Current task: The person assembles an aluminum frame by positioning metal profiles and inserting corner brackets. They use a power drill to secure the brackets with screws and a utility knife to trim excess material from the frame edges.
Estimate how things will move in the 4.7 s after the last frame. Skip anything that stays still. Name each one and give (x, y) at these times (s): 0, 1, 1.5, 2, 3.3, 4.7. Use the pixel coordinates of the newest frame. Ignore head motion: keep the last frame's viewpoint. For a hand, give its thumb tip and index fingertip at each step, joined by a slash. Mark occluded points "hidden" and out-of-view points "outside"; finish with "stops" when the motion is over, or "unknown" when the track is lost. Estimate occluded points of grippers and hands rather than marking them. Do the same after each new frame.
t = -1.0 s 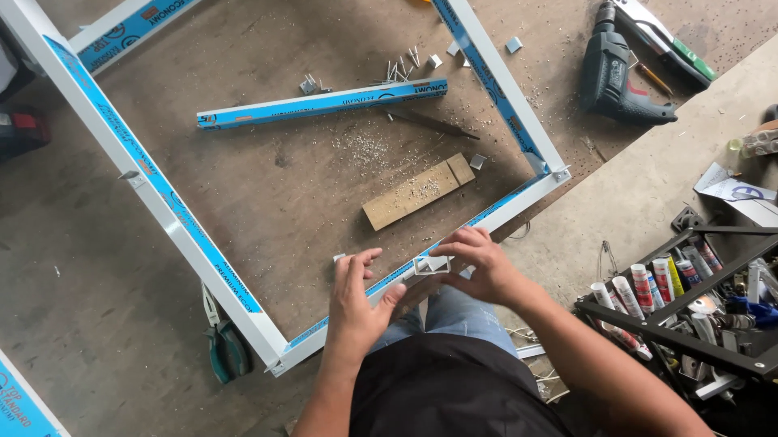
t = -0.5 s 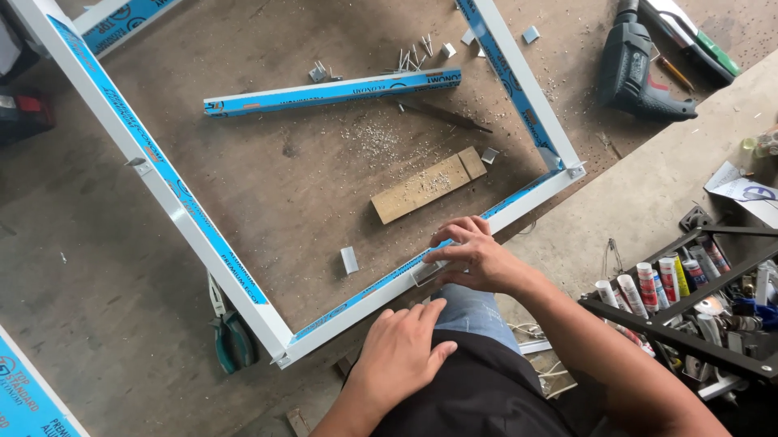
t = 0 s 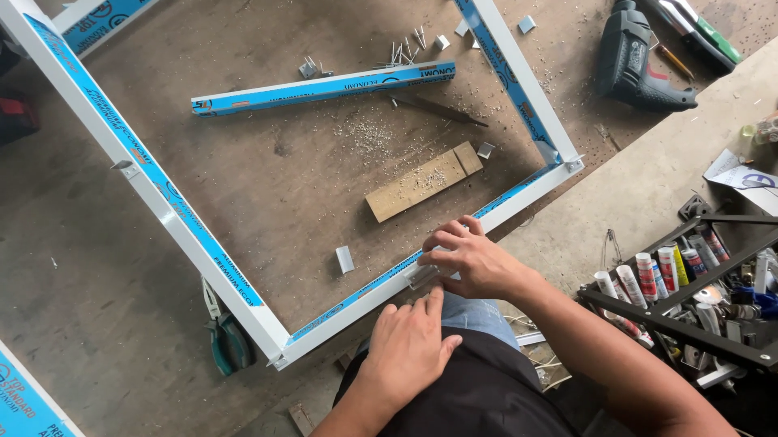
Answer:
left hand: (459, 337)/(434, 286) (459, 320)/(435, 270) (459, 316)/(431, 268) (457, 313)/(426, 267) (456, 311)/(427, 269) (446, 313)/(422, 267)
right hand: (434, 276)/(420, 266) (432, 272)/(426, 260) (432, 268)/(426, 259) (437, 270)/(426, 255) (435, 272)/(428, 253) (441, 261)/(437, 253)

